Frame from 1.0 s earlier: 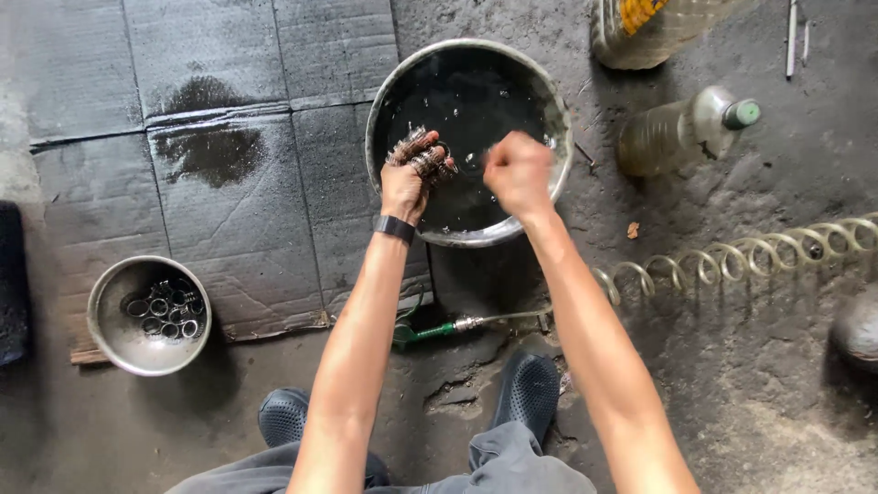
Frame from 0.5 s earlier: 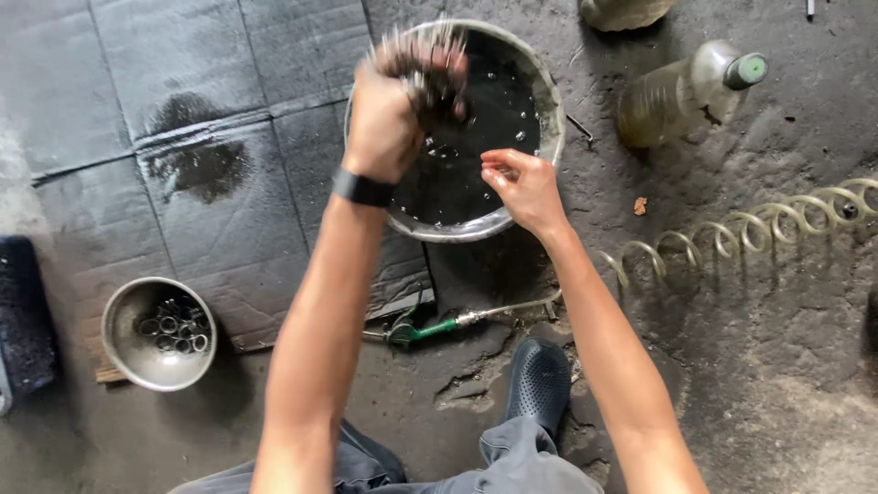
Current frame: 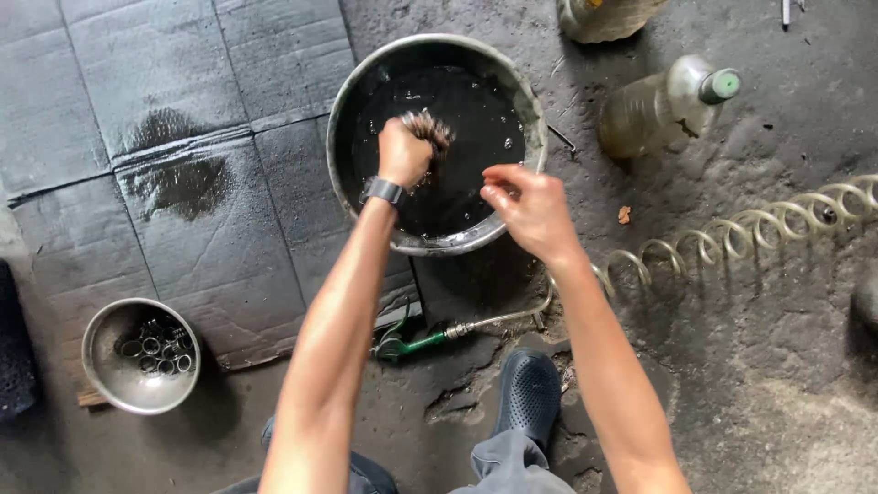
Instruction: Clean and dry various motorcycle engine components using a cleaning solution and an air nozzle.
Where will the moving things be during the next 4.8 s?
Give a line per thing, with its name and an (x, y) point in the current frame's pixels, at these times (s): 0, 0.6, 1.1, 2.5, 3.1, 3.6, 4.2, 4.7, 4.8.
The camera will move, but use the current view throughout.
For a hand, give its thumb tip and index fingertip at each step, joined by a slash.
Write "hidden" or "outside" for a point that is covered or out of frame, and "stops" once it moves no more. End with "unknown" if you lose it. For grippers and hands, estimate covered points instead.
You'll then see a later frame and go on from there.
bunch of metal springs: (427, 133) (458, 84) (383, 89) (329, 95) (303, 91) (294, 87) (296, 71) stops
green-handled air nozzle gun: (403, 346) (403, 346) (408, 354) (364, 171) (357, 166) (375, 161) (354, 191) (351, 162) (354, 173)
left hand: (427, 139)/(442, 132) (438, 101)/(452, 73) (374, 100)/(393, 92) (340, 96)/(335, 71) (305, 77)/(300, 66) (295, 70)/(283, 63) (291, 53)/(281, 45) (300, 50)/(287, 36) (298, 53)/(285, 37)
right hand: (485, 190)/(486, 173) (471, 212)/(471, 205) (451, 353)/(440, 343) (391, 191)/(421, 200) (384, 176)/(415, 193) (396, 189)/(424, 204) (378, 198)/(404, 208) (377, 181)/(406, 190) (385, 182)/(414, 196)

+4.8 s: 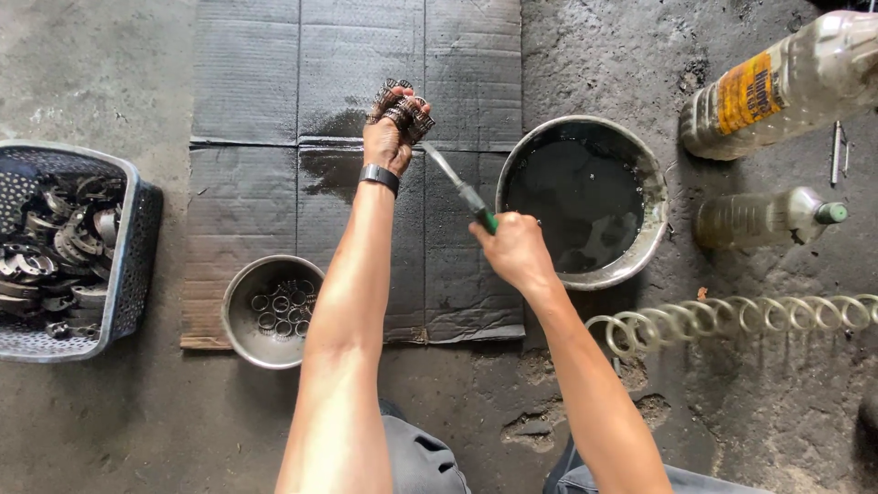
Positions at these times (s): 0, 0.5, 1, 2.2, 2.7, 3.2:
bunch of metal springs: (402, 113) (400, 113) (416, 131) (388, 206) (397, 229) (414, 227)
green-handled air nozzle gun: (476, 204) (474, 206) (512, 200) (426, 279) (412, 307) (403, 326)
left hand: (405, 104)/(400, 89) (407, 102)/(400, 89) (416, 142)/(432, 136) (381, 213)/(379, 202) (394, 248)/(389, 235) (402, 241)/(405, 243)
right hand: (475, 220)/(493, 238) (473, 217)/(492, 236) (501, 223)/(513, 245) (425, 305)/(449, 312) (415, 329)/(438, 333) (409, 349)/(429, 350)

